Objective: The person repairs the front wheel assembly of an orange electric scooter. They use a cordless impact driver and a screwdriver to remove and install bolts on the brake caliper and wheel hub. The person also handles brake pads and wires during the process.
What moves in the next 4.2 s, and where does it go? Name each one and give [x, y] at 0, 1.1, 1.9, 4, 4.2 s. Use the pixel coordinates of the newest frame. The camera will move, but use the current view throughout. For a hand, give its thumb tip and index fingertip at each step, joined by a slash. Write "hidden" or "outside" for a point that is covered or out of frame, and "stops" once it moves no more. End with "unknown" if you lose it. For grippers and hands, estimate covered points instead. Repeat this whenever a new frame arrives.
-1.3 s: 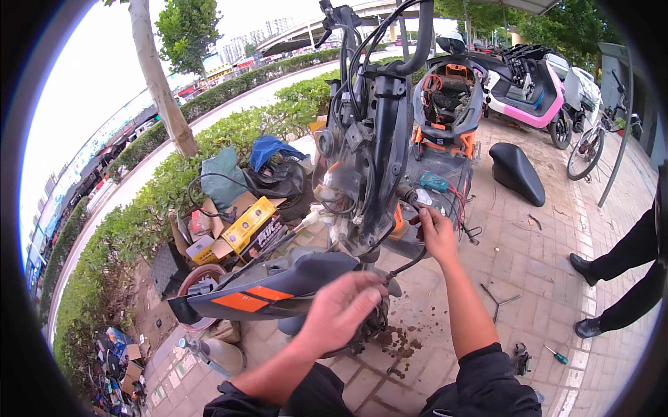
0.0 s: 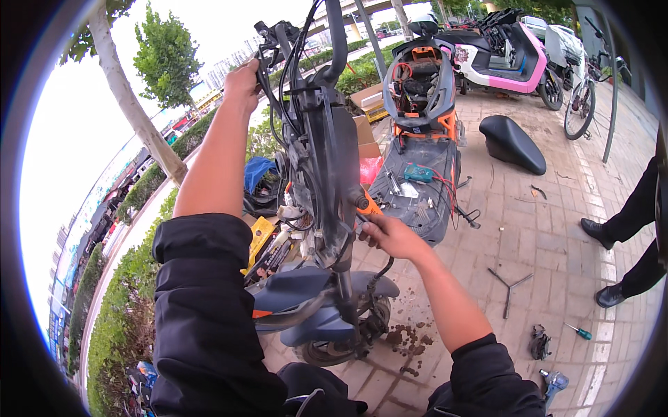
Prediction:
black brake hose: [389, 263] [372, 262] [384, 270] [377, 256] [382, 265]
scooter steering assembly with handlebar, fork and front wheel: [334, 240] [333, 250] [336, 240] [325, 245] [348, 258]
left hand: [256, 60]/[260, 62] [249, 84]/[254, 85] [269, 85]/[259, 81] [267, 67]/[264, 67] [288, 347]/[324, 293]
right hand: [367, 225]/[365, 229] [364, 225]/[360, 207] [373, 237]/[364, 226] [377, 246]/[379, 240] [376, 257]/[381, 250]

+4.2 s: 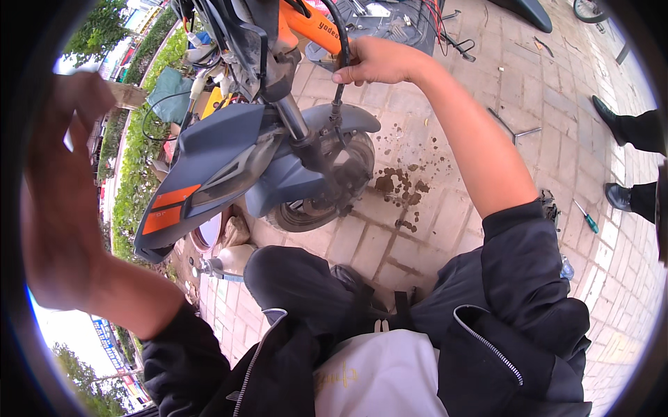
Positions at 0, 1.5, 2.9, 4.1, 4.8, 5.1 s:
black brake hose: [339, 92] [318, 97] [310, 101] [317, 102] [322, 106] [327, 98]
left hand: [83, 281]/[119, 138] [359, 273]/[362, 257] [337, 202]/[332, 173] [337, 213]/[317, 184] [334, 212]/[317, 185] [340, 204]/[325, 178]
right hand: [327, 81]/[336, 74] [331, 185]/[339, 185] [354, 160]/[361, 161] [333, 182]/[334, 173] [322, 166]/[327, 156] [330, 151]/[335, 145]

